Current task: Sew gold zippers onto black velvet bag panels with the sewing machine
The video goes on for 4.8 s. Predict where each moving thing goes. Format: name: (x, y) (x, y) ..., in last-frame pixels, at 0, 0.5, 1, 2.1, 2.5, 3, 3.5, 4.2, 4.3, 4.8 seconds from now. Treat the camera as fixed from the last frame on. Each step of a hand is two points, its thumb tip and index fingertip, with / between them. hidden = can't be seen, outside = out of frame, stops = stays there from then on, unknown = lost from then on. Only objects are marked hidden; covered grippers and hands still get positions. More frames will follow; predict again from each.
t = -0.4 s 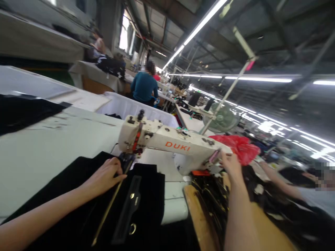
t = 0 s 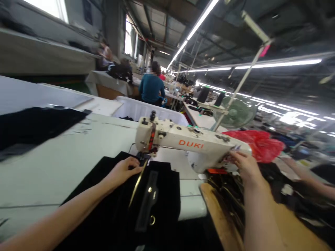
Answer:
black velvet panel with gold zipper: (134, 195) (128, 202) (128, 203) (128, 204) (127, 202) (137, 190) (136, 190) (140, 183) (139, 184) (136, 186)
pink-handled thread snips: (230, 153) (158, 182) (141, 181) (141, 200) (140, 192) (145, 166) (143, 180) (151, 170) (148, 172) (140, 172)
left hand: (140, 167)/(136, 173) (141, 167)/(135, 174) (140, 168)/(135, 173) (121, 207)/(127, 194) (123, 193)/(127, 188) (132, 177)/(135, 175) (129, 173)/(133, 174) (132, 170)/(135, 168) (131, 170)/(133, 170) (130, 169)/(131, 171)
right hand: (226, 147)/(228, 152) (163, 179)/(161, 187) (136, 182)/(141, 191) (141, 191)/(131, 184) (141, 185)/(132, 177) (144, 166)/(141, 158) (144, 177)/(137, 169) (143, 168)/(145, 165) (144, 170)/(145, 169) (141, 172)/(141, 172)

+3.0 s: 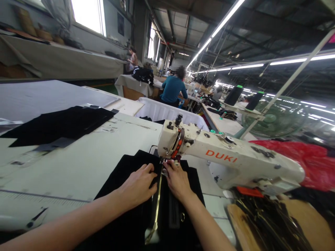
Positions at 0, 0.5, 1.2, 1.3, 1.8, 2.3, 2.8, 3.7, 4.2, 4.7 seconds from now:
black velvet panel with gold zipper: (158, 199) (158, 198) (161, 191) (161, 192) (158, 194) stops
pink-handled thread snips: (165, 172) (164, 187) (172, 177) (170, 180) (161, 178) stops
left hand: (154, 183)/(157, 181) (151, 178)/(155, 179) (154, 175)/(156, 173) (153, 175)/(155, 175) (153, 174)/(153, 177) (152, 175)/(152, 177) (152, 171)/(153, 174) (153, 170)/(153, 173) (154, 171)/(153, 174) (153, 174)/(151, 174)
right hand: (166, 172)/(162, 163) (165, 185)/(159, 175) (165, 176)/(167, 172) (166, 178)/(167, 176) (162, 179)/(163, 178) (165, 178)/(160, 177) (161, 177)/(162, 177) stops

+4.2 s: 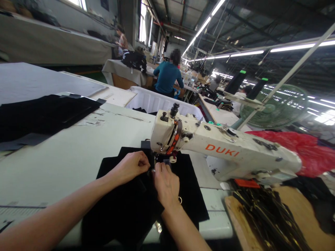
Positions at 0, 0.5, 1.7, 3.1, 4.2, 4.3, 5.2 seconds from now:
pink-handled thread snips: (154, 171) (155, 171) hidden (159, 168) (162, 175) (162, 178) (161, 178)
left hand: (148, 166)/(147, 170) (147, 170)/(145, 170) (145, 164)/(144, 166) (147, 163)/(148, 163) (152, 173)/(154, 172) (150, 178)/(155, 170) (144, 185)/(156, 172)
right hand: (157, 171)/(155, 170) (155, 171)/(156, 171) (156, 171)/(156, 173) (157, 168)/(159, 166) (160, 173)/(160, 163) (162, 176)/(158, 164) (166, 177)/(160, 163)

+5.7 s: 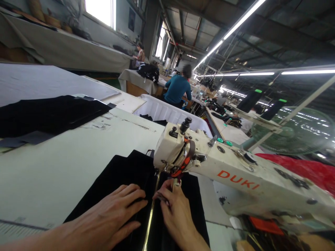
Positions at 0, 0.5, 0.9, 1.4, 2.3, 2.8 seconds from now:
pink-handled thread snips: (162, 197) (163, 182) (161, 183) (161, 183) (161, 184) (164, 180)
left hand: (139, 220)/(151, 205) (143, 214)/(158, 196) (140, 215)/(157, 194) (140, 215)/(158, 194) (142, 216)/(158, 194) (144, 216)/(157, 194)
right hand: (167, 199)/(153, 190) (166, 184)/(164, 176) (162, 182)/(161, 180) (162, 184)/(161, 181) (162, 184)/(161, 182) (163, 181)/(162, 178)

